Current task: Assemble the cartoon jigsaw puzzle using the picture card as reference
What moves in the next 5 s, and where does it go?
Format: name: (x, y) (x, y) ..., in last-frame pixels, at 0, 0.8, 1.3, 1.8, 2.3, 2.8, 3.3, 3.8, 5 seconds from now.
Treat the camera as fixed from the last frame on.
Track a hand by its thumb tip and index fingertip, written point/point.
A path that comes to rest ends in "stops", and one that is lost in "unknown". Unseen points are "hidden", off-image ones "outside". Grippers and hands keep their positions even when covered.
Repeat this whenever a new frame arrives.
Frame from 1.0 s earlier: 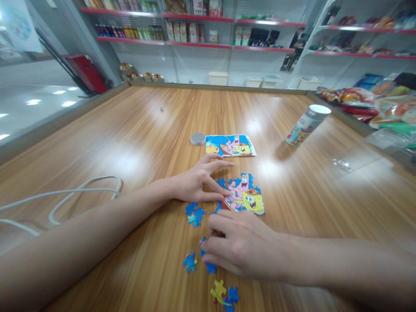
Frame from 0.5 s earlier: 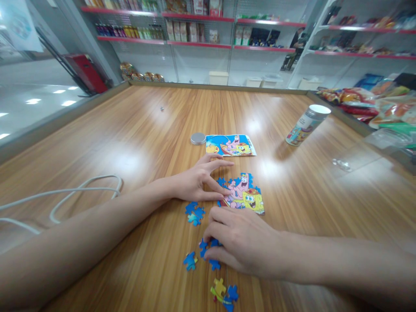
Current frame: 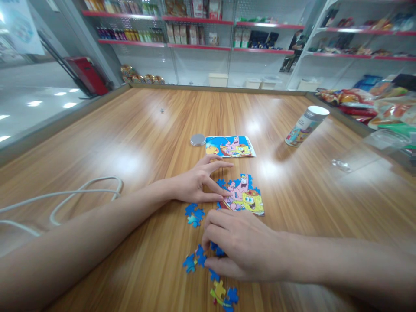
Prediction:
blue puzzle piece with a pink spot: (202, 255) (213, 220) (223, 184) (222, 184) (223, 183) hidden hidden hidden hidden
light blue and yellow puzzle piece: (224, 250) (224, 250) (224, 250) (224, 250) (224, 250) (224, 250) (224, 250) (224, 250) (252, 164)
right hand: (209, 260)/(209, 249) (223, 224)/(206, 221) (228, 179)/(227, 180) (227, 180)/(225, 181) (240, 169)/(232, 173) (267, 161)/(269, 164) (262, 169)/(266, 172) (243, 220)/(237, 224) (249, 161)/(249, 161)

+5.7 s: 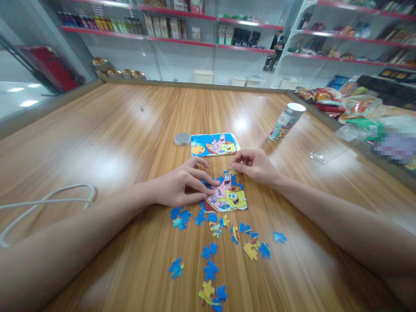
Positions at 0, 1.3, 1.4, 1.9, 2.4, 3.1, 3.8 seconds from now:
light blue and yellow puzzle piece: (233, 169) (247, 167) stops
blue corner puzzle piece: (280, 237) (266, 213) (265, 211) (235, 174) stops
right hand: (232, 166)/(233, 167) (266, 212)/(260, 217) (272, 212)/(265, 213) (236, 175)/(239, 176) (236, 170)/(236, 173) (236, 169)/(236, 171) (240, 172)/(240, 173)

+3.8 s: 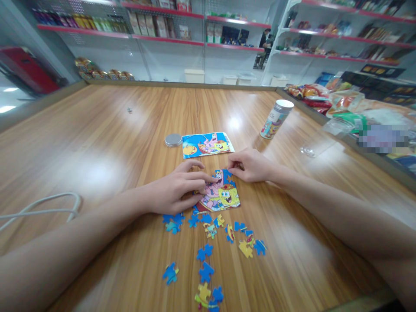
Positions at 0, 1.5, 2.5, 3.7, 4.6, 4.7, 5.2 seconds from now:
blue edge puzzle piece: (206, 272) (206, 272) (231, 180) stops
left hand: (199, 198)/(205, 198) (201, 197)/(205, 199) (200, 197)/(208, 197) (201, 196)/(209, 195) (180, 169)/(186, 174) (181, 170)/(187, 176) (181, 177)/(191, 184)
right hand: (234, 171)/(234, 172) (212, 249)/(216, 251) (234, 175)/(234, 175) (230, 157)/(236, 155) (240, 169)/(239, 173) (240, 169)/(238, 173) (239, 167)/(236, 172)

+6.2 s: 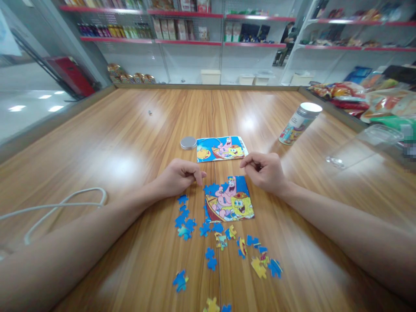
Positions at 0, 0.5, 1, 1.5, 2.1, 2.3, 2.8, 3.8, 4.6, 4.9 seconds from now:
plain blue puzzle piece: (211, 258) (211, 258) (211, 258) (211, 258) (211, 258) (211, 258) (211, 258) (211, 264) (205, 185) (194, 193)
left hand: (204, 178)/(200, 188) (204, 177)/(199, 187) (204, 179)/(200, 188) (177, 206)/(190, 192) (182, 201)/(181, 198) (185, 200)/(185, 196) (179, 226)/(185, 221) (205, 270)/(210, 264) (206, 184)/(204, 184) (197, 190)/(195, 193)
right hand: (247, 167)/(243, 171) (246, 170)/(242, 174) (249, 170)/(244, 173) (248, 169)/(243, 173) (248, 169)/(243, 172) (248, 168)/(243, 172) (248, 169)/(244, 172) (248, 168)/(243, 172) (248, 168)/(243, 172) (243, 184)/(234, 184)

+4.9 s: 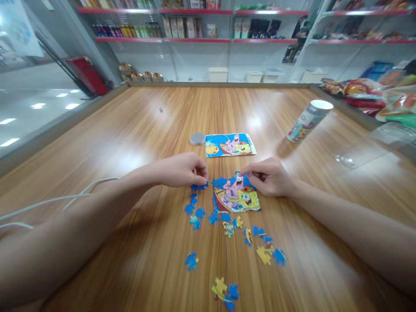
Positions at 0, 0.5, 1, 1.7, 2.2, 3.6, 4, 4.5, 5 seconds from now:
plain blue puzzle piece: (203, 185) (215, 246) stops
left hand: (206, 182)/(204, 185) (214, 238)/(215, 247) (233, 203)/(232, 207) (192, 198)/(194, 200) (188, 220)/(185, 224) (204, 260)/(198, 252) (219, 260)/(230, 223) (216, 266)/(229, 216) (213, 260)/(226, 218)
right hand: (250, 178)/(242, 178) (250, 171)/(244, 172) (268, 179)/(264, 176) (258, 200)/(255, 198) (256, 199)/(259, 203) (256, 235)/(252, 222) (253, 247)/(248, 232) (270, 237)/(268, 223) (267, 239)/(267, 233)

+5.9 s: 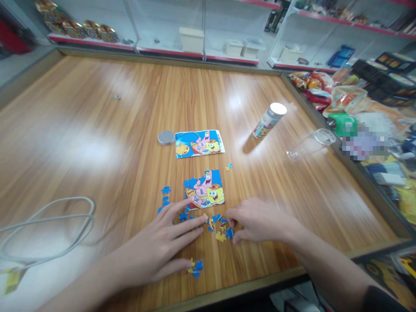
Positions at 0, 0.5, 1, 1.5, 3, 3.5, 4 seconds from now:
blue puzzle piece with a pale edge: (230, 233) (230, 232) (230, 223) (231, 223) (203, 177) (204, 178) (204, 180)
left hand: (187, 259)/(204, 229) (190, 251)/(203, 218) (189, 247)/(201, 212) (189, 249)/(200, 215) (189, 251)/(204, 217) stops
right hand: (235, 245)/(237, 228) (233, 236)/(235, 228) (238, 221)/(236, 219) (234, 224)/(235, 221) (204, 175)/(204, 177) (210, 180)/(205, 174) (207, 192)/(207, 187)

